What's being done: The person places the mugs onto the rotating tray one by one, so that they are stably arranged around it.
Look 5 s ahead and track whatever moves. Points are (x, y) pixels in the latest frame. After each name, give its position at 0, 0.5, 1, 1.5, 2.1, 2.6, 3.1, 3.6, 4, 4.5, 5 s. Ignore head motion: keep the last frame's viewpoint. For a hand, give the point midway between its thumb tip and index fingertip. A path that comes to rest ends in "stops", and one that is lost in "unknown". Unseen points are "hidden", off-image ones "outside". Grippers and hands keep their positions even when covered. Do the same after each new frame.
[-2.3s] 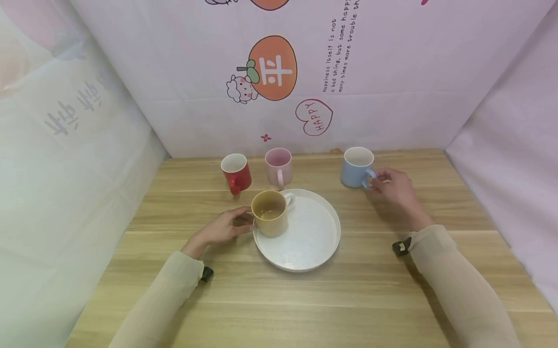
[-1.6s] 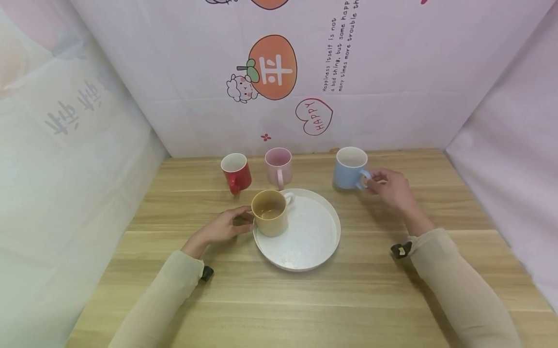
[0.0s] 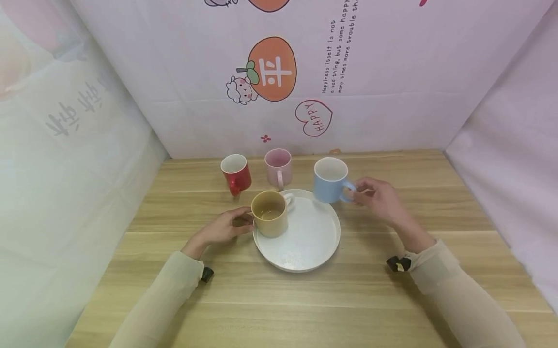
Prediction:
light blue mug: (330, 181) (322, 189) (314, 196) (308, 200) (303, 201) stops
right hand: (356, 193) (348, 199) (341, 206) (335, 210) (330, 210) (331, 210) (329, 207) (328, 204) stops

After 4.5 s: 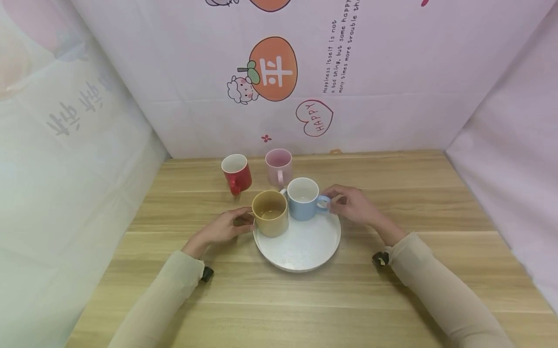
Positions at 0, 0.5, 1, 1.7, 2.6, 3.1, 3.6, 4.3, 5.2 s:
light blue mug: (303, 199) (303, 199) (303, 199) (303, 199) (303, 199) (303, 199) (309, 202) (312, 204) (314, 204)
left hand: (263, 220) (262, 220) (259, 216) (245, 199) (233, 188) (232, 186) (232, 185) (237, 185) (238, 183)
right hand: (330, 202) (331, 201) (335, 200) (341, 200) (339, 206) (339, 210) stops

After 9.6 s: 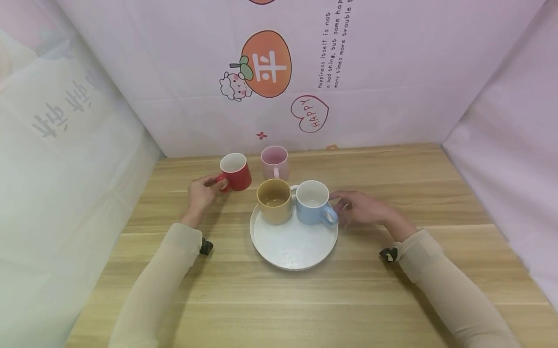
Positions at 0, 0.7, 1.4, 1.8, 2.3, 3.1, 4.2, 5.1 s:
red mug: (235, 171) (237, 173) (239, 174) (239, 174) (239, 176) (236, 178) (233, 184) (234, 196)
left hand: (229, 179) (230, 180) (233, 181) (233, 181) (232, 182) (228, 184) (221, 194) (220, 204)

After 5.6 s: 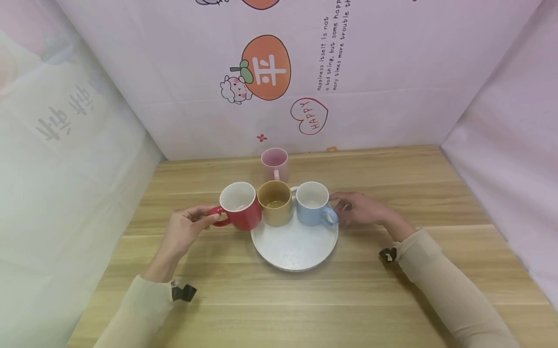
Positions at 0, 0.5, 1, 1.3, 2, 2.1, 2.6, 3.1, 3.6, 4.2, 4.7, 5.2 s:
red mug: (241, 206) (249, 215) (260, 222) (267, 226) (289, 229) (292, 230) (305, 233) (313, 234) (314, 237) (313, 237) (315, 238) (318, 235)
left hand: (225, 212) (232, 220) (242, 226) (250, 229) (271, 234) (274, 234) (288, 236) (296, 238) (299, 241) (295, 240) (292, 246) (301, 252)

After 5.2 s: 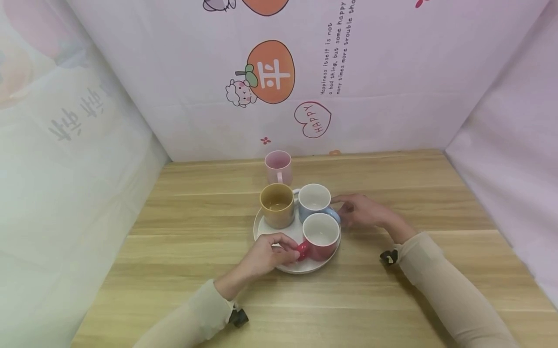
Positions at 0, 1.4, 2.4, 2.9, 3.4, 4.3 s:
left hand: (303, 253) (300, 246) (261, 192) (261, 182) (265, 179) (276, 179)

